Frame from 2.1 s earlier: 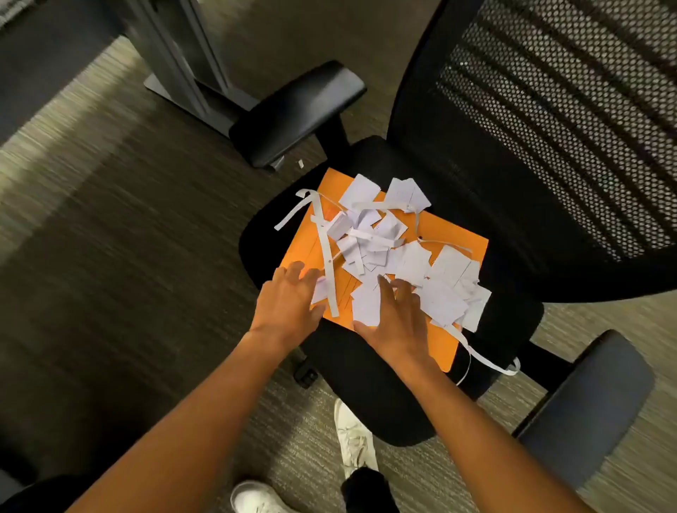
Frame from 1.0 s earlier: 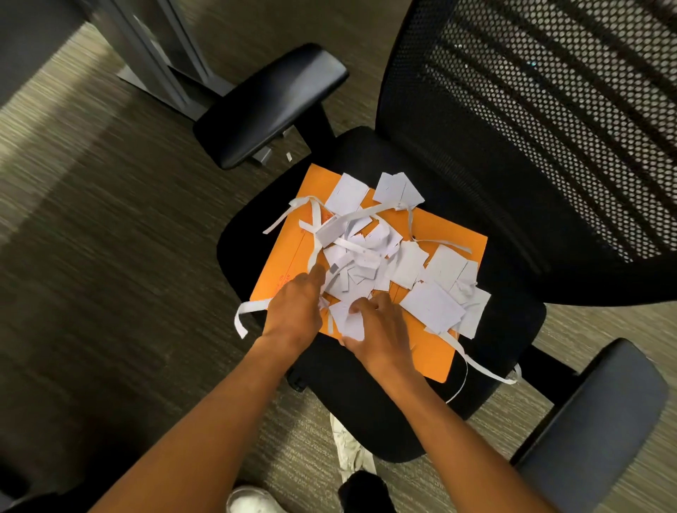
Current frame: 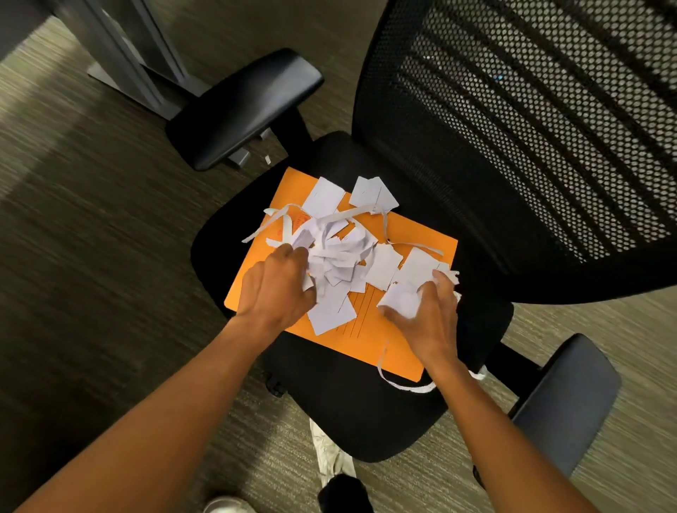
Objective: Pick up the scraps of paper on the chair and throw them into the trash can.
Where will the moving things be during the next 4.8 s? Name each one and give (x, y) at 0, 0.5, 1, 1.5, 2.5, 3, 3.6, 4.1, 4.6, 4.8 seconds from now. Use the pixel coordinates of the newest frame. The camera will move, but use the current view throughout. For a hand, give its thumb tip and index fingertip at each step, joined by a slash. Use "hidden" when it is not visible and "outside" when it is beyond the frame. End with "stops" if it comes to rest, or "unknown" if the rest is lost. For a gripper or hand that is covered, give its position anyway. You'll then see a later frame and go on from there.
bunch of white paper scraps: (333, 270) (347, 263) (367, 277) (339, 286) outside outside outside outside outside hidden
left hand: (310, 280)/(300, 264) (350, 269)/(345, 229) (348, 258)/(351, 244) (316, 294)/(322, 280) outside outside outside outside (176, 400)/(151, 345) (266, 347)/(244, 297)
right hand: (381, 306)/(415, 296) (391, 313)/(407, 305) (399, 306)/(409, 279) (330, 287)/(331, 274) outside outside outside outside (287, 371)/(343, 309) (358, 325)/(412, 276)

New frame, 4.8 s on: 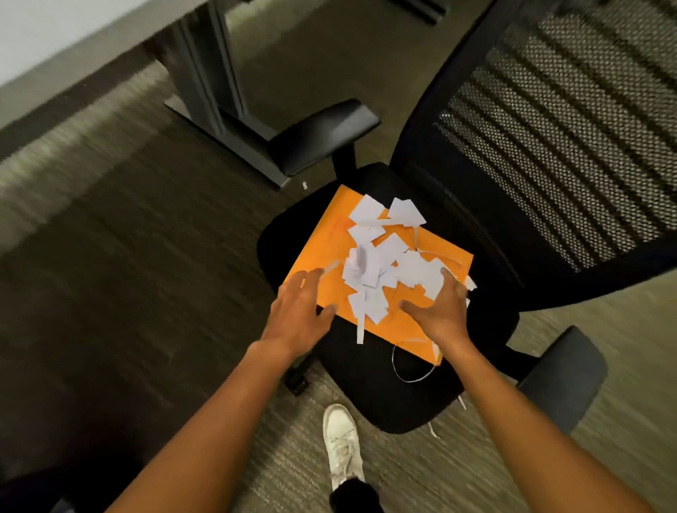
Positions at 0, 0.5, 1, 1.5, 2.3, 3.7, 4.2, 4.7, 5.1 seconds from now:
paper scraps with a long strip: (364, 273) (370, 265) (377, 271) (368, 268) (364, 298) (275, 297) (28, 482) outside outside
handful of white paper squares: (423, 273) (429, 272) (428, 279) (439, 270) (375, 276) (317, 273) (117, 399) outside outside
left hand: (334, 304)/(318, 266) (376, 261)/(362, 232) (368, 263)/(376, 251) (359, 258)/(362, 253) (390, 311)/(349, 285) (280, 289)/(288, 285) (21, 475)/(36, 465) outside outside
right hand: (400, 301)/(443, 268) (416, 286)/(452, 253) (416, 285)/(436, 266) (431, 267)/(434, 253) (363, 287)/(376, 261) (313, 284)/(316, 274) (112, 409)/(125, 399) outside outside

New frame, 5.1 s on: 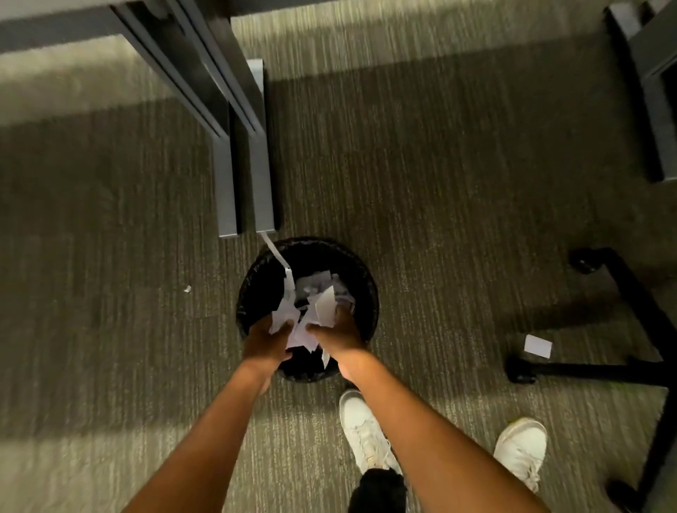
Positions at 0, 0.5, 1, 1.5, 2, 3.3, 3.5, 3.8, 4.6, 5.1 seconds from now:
paper scraps with a long strip: (286, 315) (316, 301) hidden hidden hidden hidden hidden hidden hidden hidden
handful of white paper squares: (317, 315) (337, 303) hidden hidden hidden hidden hidden hidden hidden hidden
left hand: (291, 321)/(285, 316) (317, 308)/(292, 293) (503, 284)/(460, 244) outside outside outside outside outside outside outside
right hand: (305, 324)/(333, 301) (347, 318)/(354, 287) (546, 300)/(568, 270) outside outside outside outside outside outside outside

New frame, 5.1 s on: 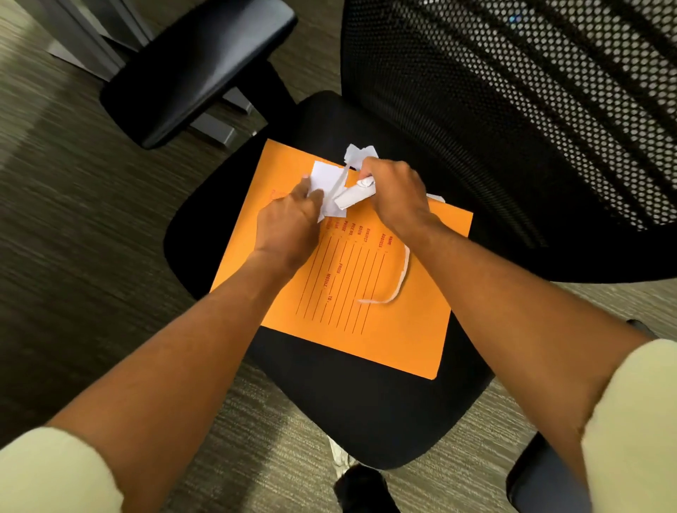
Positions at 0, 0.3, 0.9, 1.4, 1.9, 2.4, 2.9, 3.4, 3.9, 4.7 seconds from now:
small stack of paper scraps: (326, 190) (329, 193) (310, 206) (205, 323) outside outside outside outside hidden hidden
bunch of paper scraps and curled strips: (358, 185) (368, 162) (363, 230) (290, 312) (120, 451) outside outside outside outside hidden
left hand: (317, 217)/(318, 186) (321, 221)/(315, 195) (313, 228)/(301, 207) (225, 347)/(215, 338) outside outside outside outside outside (259, 349)/(218, 296)
right hand: (368, 183)/(366, 174) (382, 166)/(377, 156) (365, 237)/(371, 235) (273, 328)/(286, 330) outside outside outside outside outside (318, 198)/(325, 181)

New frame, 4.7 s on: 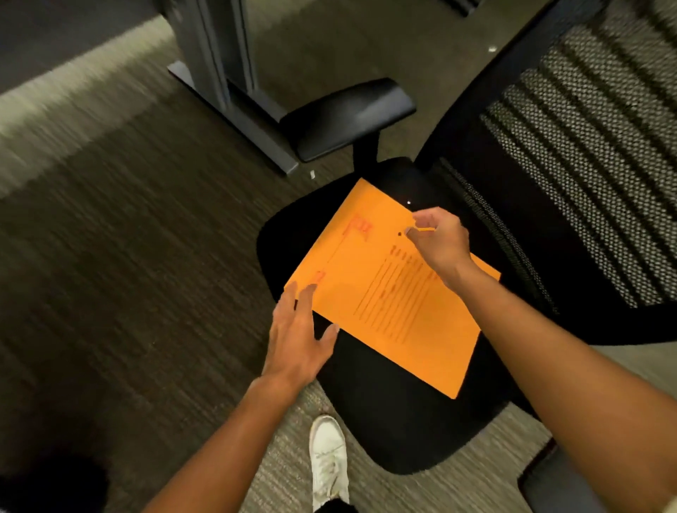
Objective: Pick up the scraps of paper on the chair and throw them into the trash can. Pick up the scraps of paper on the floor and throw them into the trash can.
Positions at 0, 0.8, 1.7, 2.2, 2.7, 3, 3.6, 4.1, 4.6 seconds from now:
tiny paper dot: (408, 202) (413, 202) (418, 196) (382, 220) (141, 377) outside outside hidden hidden
left hand: (337, 326)/(317, 277) (359, 316)/(331, 278) (357, 317)/(331, 276) (322, 320)/(300, 275) (128, 445)/(91, 411) outside outside outside outside/(107, 510)
right hand: (408, 225)/(413, 215) (409, 203)/(413, 197) (422, 192)/(421, 193) (383, 220)/(383, 219) (138, 382)/(134, 383) outside outside outside outside

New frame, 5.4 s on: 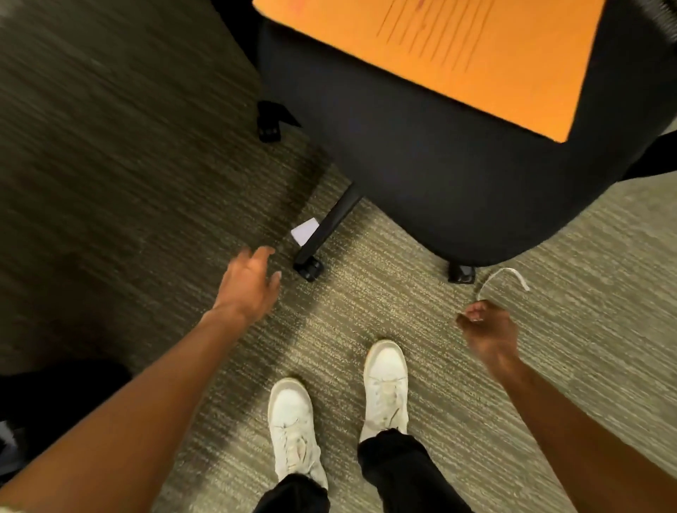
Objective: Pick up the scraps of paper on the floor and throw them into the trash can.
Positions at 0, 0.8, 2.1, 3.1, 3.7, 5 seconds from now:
white paper rectangle: (305, 231) (305, 231) (354, 278) (389, 294) (228, 363) outside
curved white paper strip: (502, 272) (502, 272) (498, 275) (475, 319) (382, 324) outside
left hand: (277, 273)/(267, 250) (298, 242)/(294, 230) (362, 289)/(351, 278) (392, 303)/(382, 297) (230, 375)/(237, 401) outside
right hand: (456, 314)/(461, 313) (457, 301)/(466, 297) (481, 321)/(483, 314) (485, 328)/(482, 327) (403, 362)/(393, 364) outside

